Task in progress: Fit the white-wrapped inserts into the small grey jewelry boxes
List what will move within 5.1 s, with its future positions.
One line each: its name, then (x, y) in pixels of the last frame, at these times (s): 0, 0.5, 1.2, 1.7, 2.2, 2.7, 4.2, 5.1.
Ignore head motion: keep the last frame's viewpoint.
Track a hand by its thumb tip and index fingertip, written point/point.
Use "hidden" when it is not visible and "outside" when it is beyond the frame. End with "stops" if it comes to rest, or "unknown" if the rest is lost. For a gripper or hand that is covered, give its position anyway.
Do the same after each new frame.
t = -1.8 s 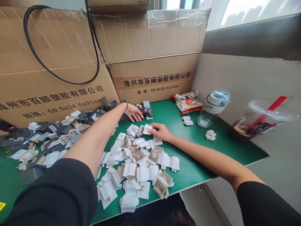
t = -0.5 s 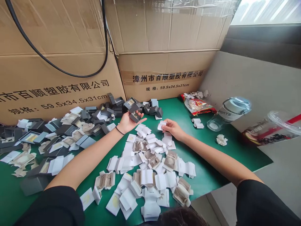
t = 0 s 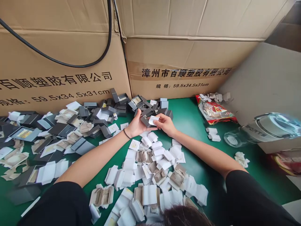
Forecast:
left hand: (140, 109)/(153, 113) (146, 112)/(153, 113) (152, 118)/(150, 115) (154, 124)/(152, 114) (152, 123)/(151, 114) (151, 122)/(150, 115) (149, 118)/(148, 114) (149, 119)/(151, 116)
right hand: (153, 122)/(155, 121) (151, 122)/(152, 123) (150, 122)/(155, 126) (150, 122)/(153, 126) (150, 123)/(149, 124) (151, 122)/(153, 124) (152, 124)/(148, 120) (152, 124)/(148, 120)

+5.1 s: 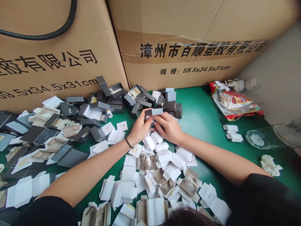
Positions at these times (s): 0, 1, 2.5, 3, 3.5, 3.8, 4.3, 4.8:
small grey jewelry box: (153, 114) (142, 114) (143, 117) (139, 115) (143, 116) (144, 115) (142, 117) (139, 114)
folded white cardboard insert: (149, 143) (149, 142) (156, 117) (154, 115) (155, 116) (156, 116) (156, 117) (152, 125)
left hand: (152, 116)/(154, 111) (143, 111)/(142, 107) (142, 113)/(146, 111) (139, 112)/(141, 108) (143, 113)/(146, 110) (145, 110)/(145, 110) (140, 112)/(142, 110) (137, 108)/(144, 108)
right hand: (156, 123)/(150, 117) (152, 146)/(148, 136) (159, 115)/(160, 113) (155, 122)/(155, 110) (155, 122)/(155, 111) (155, 122)/(155, 113) (156, 123)/(157, 115) (157, 134)/(151, 130)

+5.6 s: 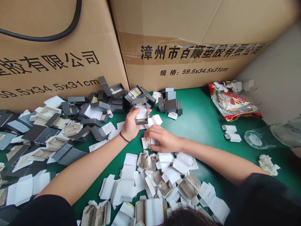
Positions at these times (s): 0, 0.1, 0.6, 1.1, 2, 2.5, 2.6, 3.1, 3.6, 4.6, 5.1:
small grey jewelry box: (141, 114) (142, 114) (141, 114) (144, 117) (144, 118) (147, 118) (150, 121) (155, 121) (157, 122) (158, 121) (159, 126)
white-wrapped insert: (142, 112) (142, 113) (141, 112) (145, 117) (146, 118) (148, 121) (150, 123) (154, 126) (156, 125) (156, 124) hidden
flat white card insert with yellow spot: (146, 143) (148, 141) (153, 131) (155, 129) (156, 128) (156, 127) (157, 124) (160, 121) (159, 119) (157, 117) (158, 125)
white-wrapped insert: (148, 146) (148, 146) (148, 146) (148, 146) (150, 146) (149, 138) stops
left hand: (140, 108)/(146, 109) (141, 108)/(147, 109) (139, 107)/(145, 108) (147, 110)/(149, 111) (147, 110)/(147, 110) (149, 113)/(149, 112) (151, 116)/(151, 114) (154, 120)/(155, 117) (157, 122)/(156, 118) (153, 116)/(154, 119) (157, 122)/(157, 123)
right hand: (149, 147)/(147, 142) (149, 145)/(144, 136) (153, 133)/(149, 133) (157, 130)/(153, 126) (149, 145)/(149, 141) (160, 129)/(161, 129) (162, 126)/(162, 125) (162, 124)/(160, 121) (164, 121)/(163, 119) (164, 119)/(163, 119) (164, 119)/(168, 113)

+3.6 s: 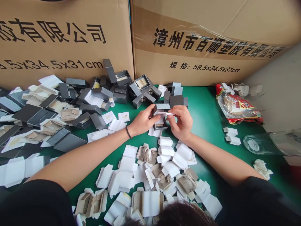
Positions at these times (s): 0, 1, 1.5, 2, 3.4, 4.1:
small grey jewelry box: (161, 116) (162, 115) (163, 120) (160, 117) (149, 107) (149, 108)
flat white card insert with yellow spot: (165, 113) (163, 110) (163, 119) (159, 117) (148, 103) (149, 105)
left hand: (162, 116)/(160, 111) (159, 110)/(158, 113) (163, 115)/(161, 117) (161, 111)/(157, 113) (148, 101)/(153, 104) (148, 103)/(153, 103)
right hand: (169, 116)/(169, 113) (170, 114)/(169, 114) (169, 114)/(174, 108) (165, 117)/(169, 107) (164, 120)/(159, 115) (164, 121)/(159, 110)

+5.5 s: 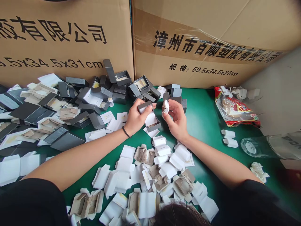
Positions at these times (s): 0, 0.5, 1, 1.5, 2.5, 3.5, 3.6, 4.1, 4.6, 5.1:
small grey jewelry box: (148, 114) (147, 112) (148, 112) (148, 112) (147, 112) (145, 110) (145, 110) (144, 109) (144, 109) (150, 114)
folded white cardboard insert: (166, 107) (164, 111) (160, 112) (157, 112) (154, 116) (151, 115) (151, 115) (150, 115) (149, 115) (155, 115)
left hand: (153, 105)/(148, 108) (151, 107)/(153, 100) (153, 108)/(150, 104) (157, 115)/(152, 106) (153, 110)/(151, 107) (150, 106)/(149, 105) (150, 105)/(148, 105) (148, 103)/(148, 104) (148, 104)/(149, 104) (158, 116)/(155, 110)
right hand: (164, 114)/(167, 103) (162, 121)/(167, 107) (159, 120)/(162, 105) (156, 122)/(160, 105) (153, 124)/(153, 111) (154, 124)/(152, 122) (153, 124)/(152, 121) (154, 125)/(151, 121) (154, 126)/(151, 123) (154, 124)/(155, 115)

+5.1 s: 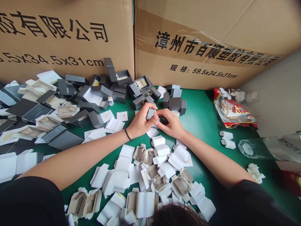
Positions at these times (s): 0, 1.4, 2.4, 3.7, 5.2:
small grey jewelry box: (150, 114) (149, 113) (150, 113) (151, 113) (159, 106)
left hand: (158, 116)/(155, 110) (156, 112)/(154, 108) (157, 114)/(155, 109) (157, 115)/(156, 109) (159, 114)/(155, 103)
right hand: (154, 124)/(155, 115) (152, 125)/(154, 119) (154, 125)/(151, 121) (151, 127)/(153, 121) (158, 118)/(161, 112)

